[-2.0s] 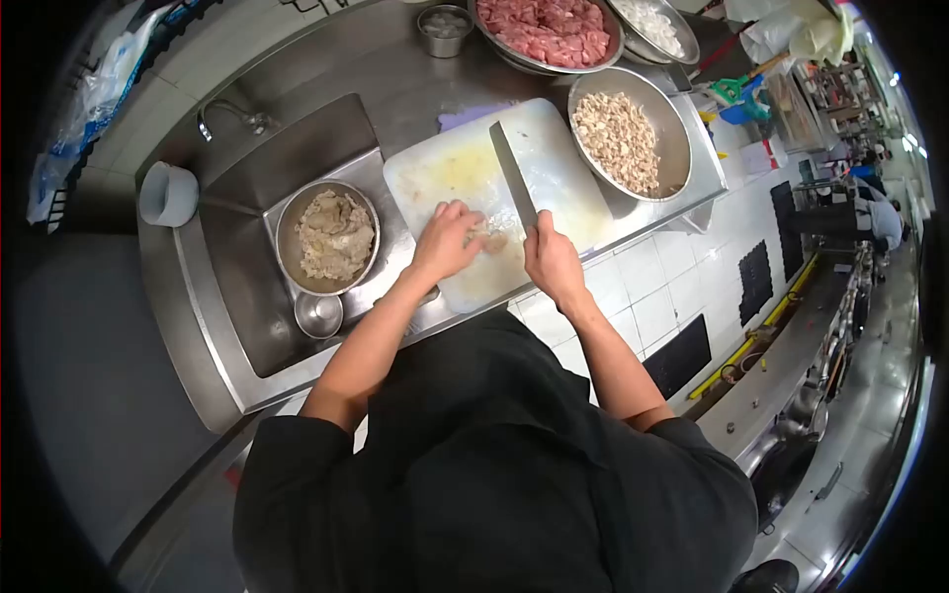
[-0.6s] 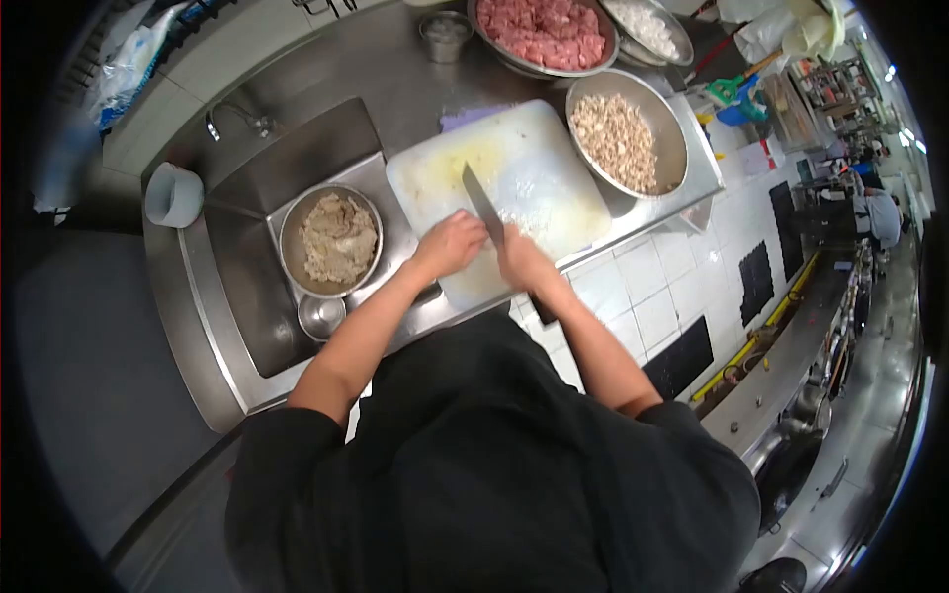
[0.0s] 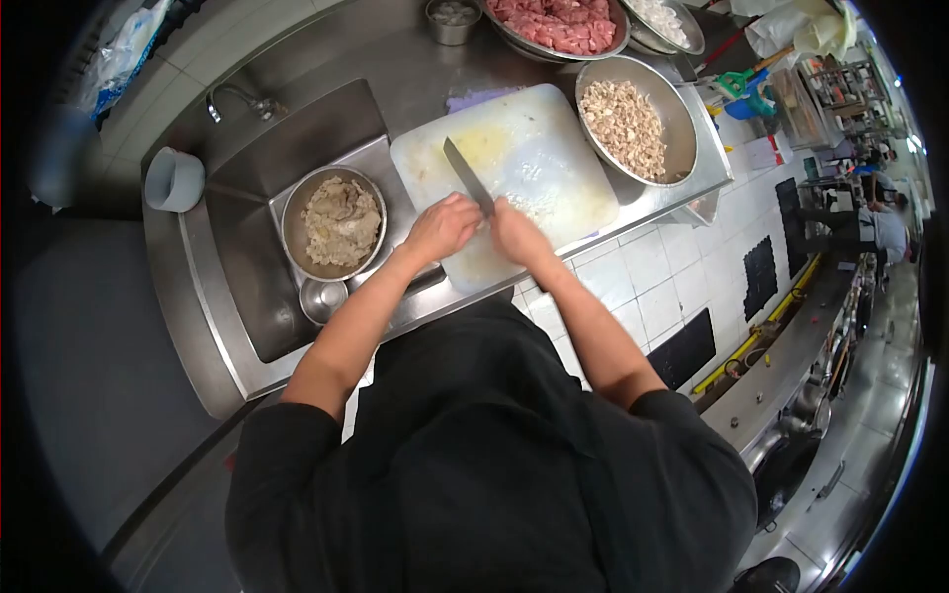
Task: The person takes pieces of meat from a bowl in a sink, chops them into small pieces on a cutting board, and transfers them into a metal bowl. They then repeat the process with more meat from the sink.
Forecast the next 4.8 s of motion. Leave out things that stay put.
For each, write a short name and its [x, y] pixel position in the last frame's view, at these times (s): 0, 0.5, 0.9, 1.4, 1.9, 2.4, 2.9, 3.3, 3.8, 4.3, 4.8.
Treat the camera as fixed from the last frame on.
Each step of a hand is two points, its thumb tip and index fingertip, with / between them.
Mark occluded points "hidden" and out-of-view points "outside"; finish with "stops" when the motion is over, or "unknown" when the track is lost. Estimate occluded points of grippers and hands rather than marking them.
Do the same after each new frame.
kitchen knife with black handle: [477, 190] [477, 207] [466, 207] [457, 184] [457, 187] [519, 159] [494, 193] [535, 182] [550, 181] [541, 200] [514, 174]
small bunch of cut pale meat: [494, 214] [497, 210] [488, 207] [496, 201] [462, 208] [521, 177] [536, 170] stops
large piece of pale cooked meat: [344, 206] [344, 206] [344, 206] [344, 206] [344, 206] [348, 222] [349, 232] [418, 181] [513, 180] [507, 184] [496, 187]
left hand: [471, 228]/[476, 221] [466, 221]/[472, 216] [454, 228]/[460, 219] [449, 226]/[458, 217] [429, 215]/[432, 209] [344, 246]/[340, 230] [345, 237]/[341, 229] [395, 201]/[390, 184] [493, 187]/[494, 161] [505, 206]/[506, 186] [495, 206]/[496, 187]
right hand: [506, 224]/[503, 211] [492, 242]/[495, 230] [492, 247]/[493, 235] [478, 217]/[477, 206] [477, 220]/[484, 210] [517, 188]/[528, 188] [506, 228]/[514, 214] [549, 210]/[552, 205] [570, 223]/[575, 219] [580, 249]/[580, 240] [552, 214]/[551, 205]

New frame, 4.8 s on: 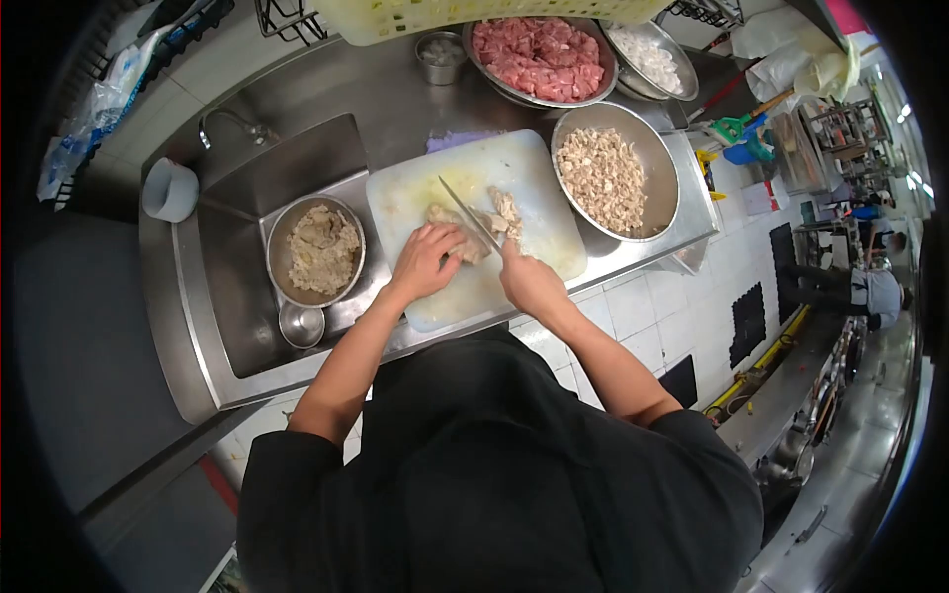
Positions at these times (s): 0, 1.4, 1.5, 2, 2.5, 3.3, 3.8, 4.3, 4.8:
kitchen knife with black handle: [479, 225] [487, 243] [479, 249] [464, 245] [456, 220] [456, 226] [462, 247] [461, 241] [452, 213]
left hand: [459, 255]/[462, 237] [452, 257]/[438, 248] [442, 254]/[429, 244] [447, 253]/[451, 234] stops
right hand: [513, 268]/[513, 258] [510, 293]/[514, 285] [504, 297]/[508, 289] [494, 294]/[496, 285] [476, 261]/[479, 252] [477, 265]/[481, 254] [485, 299]/[486, 287] [479, 290]/[482, 278] [472, 254]/[476, 245]

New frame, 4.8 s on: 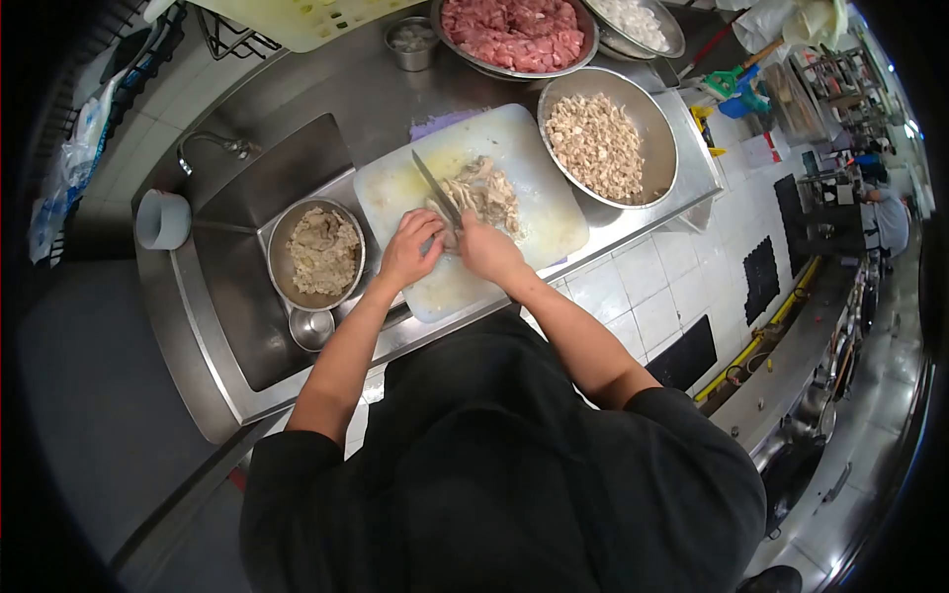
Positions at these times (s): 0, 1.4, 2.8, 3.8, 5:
kitchen knife with black handle: [443, 200] [530, 189] [430, 236] [413, 224] [424, 245]
large piece of pale cooked meat: [461, 206] [467, 211] [445, 221] stops
left hand: [439, 239]/[441, 226] [489, 191]/[494, 172] [419, 255]/[418, 233] [418, 266]/[414, 245] [418, 256]/[419, 247]
right hand: [469, 239]/[472, 229] [539, 226]/[549, 221] [461, 279]/[462, 269] [441, 265]/[443, 252] [467, 283]/[464, 270]

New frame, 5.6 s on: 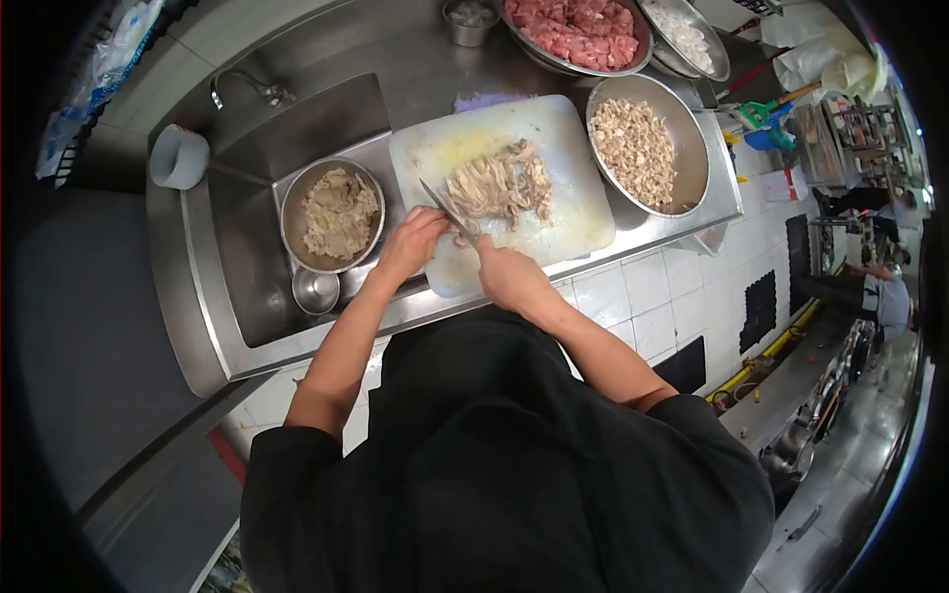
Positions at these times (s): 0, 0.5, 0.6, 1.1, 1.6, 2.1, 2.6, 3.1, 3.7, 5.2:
kitchen knife with black handle: [457, 221] [507, 173] [545, 161] [585, 242] [566, 252] [560, 215] [540, 177] [527, 162] [537, 178] [531, 176]
large piece of pale cooked meat: [482, 193] [484, 193] [492, 187] [495, 201] [498, 202] [492, 206] [489, 212] [480, 210] [480, 208] [488, 207]
left hand: [439, 233]/[445, 224] [460, 239]/[454, 212] [469, 231]/[462, 202] [521, 167]/[520, 145] [510, 234]/[519, 183] [527, 223]/[512, 183] [531, 219]/[536, 199] [526, 220]/[531, 194] [527, 217]/[527, 193] [521, 219]/[526, 202]
right hand: [492, 265]/[490, 251] [536, 219]/[541, 206] [565, 208]/[571, 198] [597, 270]/[604, 273] [583, 284]/[583, 281] [577, 254]/[583, 249] [571, 222]/[567, 209] [555, 192]/[556, 186] [562, 218]/[564, 210] [557, 211]/[555, 202]

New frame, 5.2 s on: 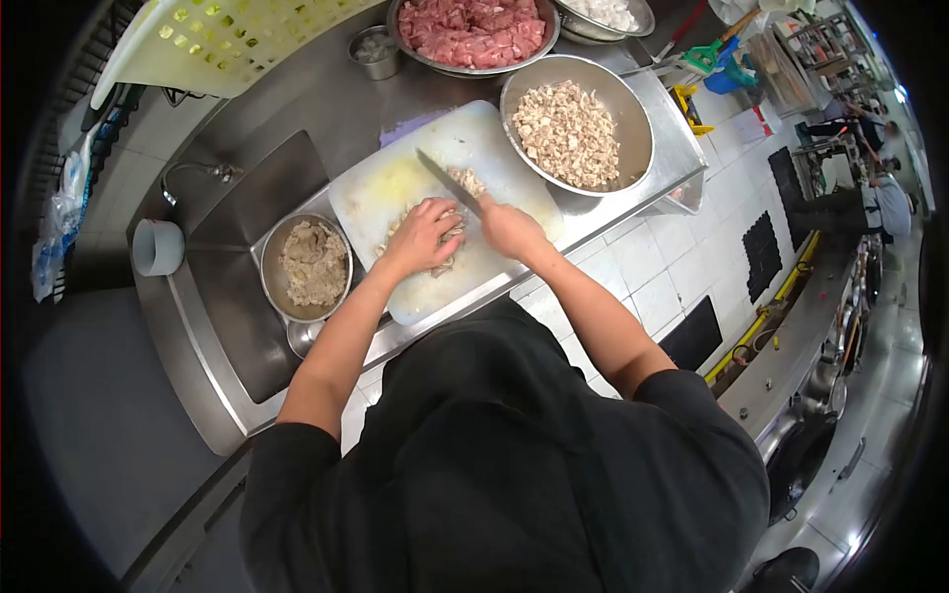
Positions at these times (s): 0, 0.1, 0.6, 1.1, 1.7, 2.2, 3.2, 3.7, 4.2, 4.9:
kitchen knife with black handle: [460, 193] [471, 201] [461, 197] [461, 210] [457, 203] [464, 197] [458, 216] [459, 232] [451, 213] [450, 212]
right hand: [493, 220]/[491, 210] [504, 235]/[503, 225] [484, 244]/[487, 231] [479, 258]/[485, 249] [471, 245]/[476, 236] [483, 232]/[487, 220] [482, 271]/[483, 260] [490, 278]/[491, 267] [478, 256]/[479, 248] [474, 258]/[476, 248]

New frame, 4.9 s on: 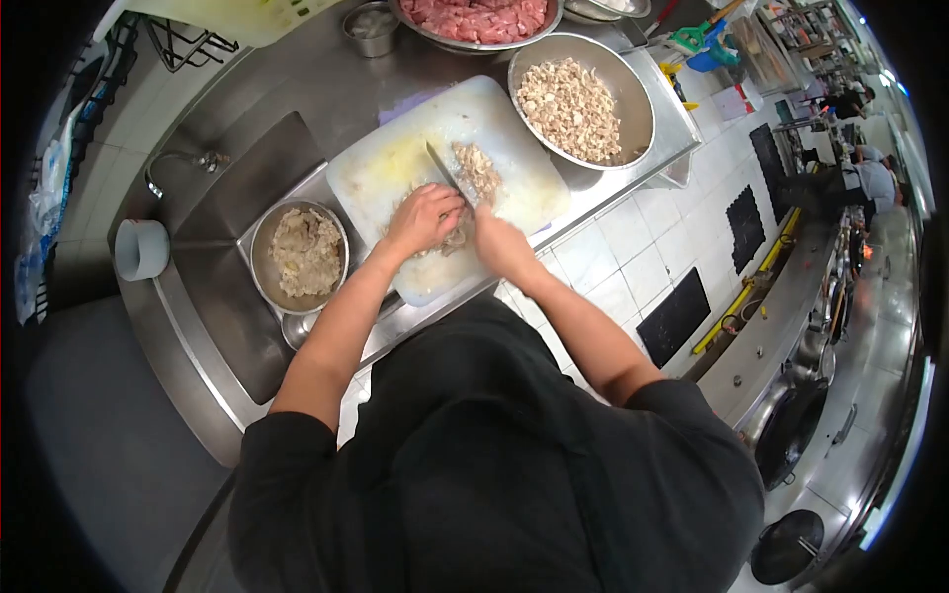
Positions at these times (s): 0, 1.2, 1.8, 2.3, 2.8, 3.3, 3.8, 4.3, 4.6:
kitchen knife with black handle: [460, 188] [485, 194] [480, 185] [475, 186] [474, 198] [490, 193] [473, 196] [458, 183] [459, 184]
left hand: [456, 212]/[461, 203] [475, 233]/[465, 191] [470, 228]/[477, 219] [472, 227]/[475, 220] [463, 230]/[469, 222] [461, 215]/[457, 186] [454, 218]/[459, 204] [453, 222]/[459, 211] [452, 223]/[458, 213]
right hand: [486, 233]/[487, 224] [504, 232]/[509, 214] [501, 222]/[504, 203] [498, 233]/[503, 217] [489, 241]/[496, 225] [527, 236]/[523, 221] [499, 243]/[501, 227] [481, 233]/[482, 222] [474, 232]/[480, 219]

